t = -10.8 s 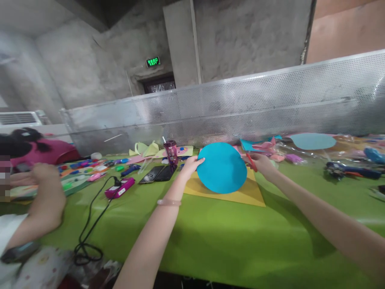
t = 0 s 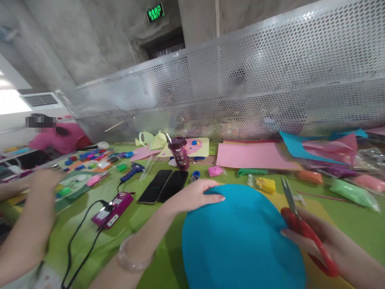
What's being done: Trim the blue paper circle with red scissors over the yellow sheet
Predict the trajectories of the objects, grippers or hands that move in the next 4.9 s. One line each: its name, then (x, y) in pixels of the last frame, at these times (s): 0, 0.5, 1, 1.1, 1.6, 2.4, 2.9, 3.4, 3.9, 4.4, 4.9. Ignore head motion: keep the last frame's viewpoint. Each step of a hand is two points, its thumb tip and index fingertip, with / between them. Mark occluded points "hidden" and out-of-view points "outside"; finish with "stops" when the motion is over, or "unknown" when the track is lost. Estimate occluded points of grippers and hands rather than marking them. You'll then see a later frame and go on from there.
blue paper circle: (242, 243) (256, 239) (243, 214) (241, 211) (241, 212) (243, 214) (241, 212) (241, 214) (239, 215) stops
red-handled scissors: (302, 226) (307, 228) (313, 230) (313, 230) (311, 227) (313, 231) (311, 229) (310, 230) (310, 230) (315, 232) (314, 234)
left hand: (226, 199)/(227, 198) (230, 197)/(231, 195) (217, 176)/(218, 176) (215, 174)/(216, 172) (214, 173)/(214, 169) stops

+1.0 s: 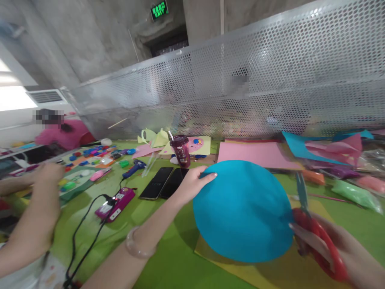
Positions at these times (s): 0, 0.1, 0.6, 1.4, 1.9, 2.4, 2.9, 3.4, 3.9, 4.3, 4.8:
left hand: (217, 173)/(219, 173) (216, 171)/(217, 170) (215, 170)/(215, 167) (215, 170)/(216, 167) (216, 171)/(216, 167) (215, 170)/(217, 167) (216, 170)/(216, 166) (216, 170)/(215, 165) (217, 171)/(216, 166) (217, 172)/(217, 170) (217, 172)/(218, 169)
right hand: (290, 221)/(291, 230) (295, 225)/(303, 244) (292, 219)/(298, 232) (290, 221)/(291, 233) (288, 220)/(286, 231) (287, 221)/(287, 234) (286, 224)/(293, 239) (290, 222)/(297, 238) (290, 224)/(294, 239) (292, 225)/(289, 236) (292, 223)/(293, 236)

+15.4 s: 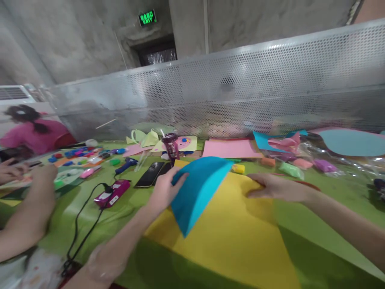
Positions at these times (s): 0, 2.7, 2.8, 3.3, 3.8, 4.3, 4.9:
blue paper circle: (197, 189) (219, 201) (220, 206) (220, 178) (214, 179) stops
red-handled scissors: (306, 185) (253, 171) (239, 170) (250, 166) (257, 179) (257, 182) (256, 183)
large yellow sheet: (226, 225) (236, 206) stops
left hand: (185, 174)/(184, 175) (208, 168)/(209, 170) (210, 171)/(211, 173) (205, 164)/(205, 161) (201, 160)/(200, 159) stops
right hand: (249, 195)/(242, 190) (241, 174)/(245, 170) (234, 175)/(238, 171) (242, 163)/(246, 168) (248, 178)/(252, 181) (248, 182)/(254, 184) (248, 184)/(253, 185)

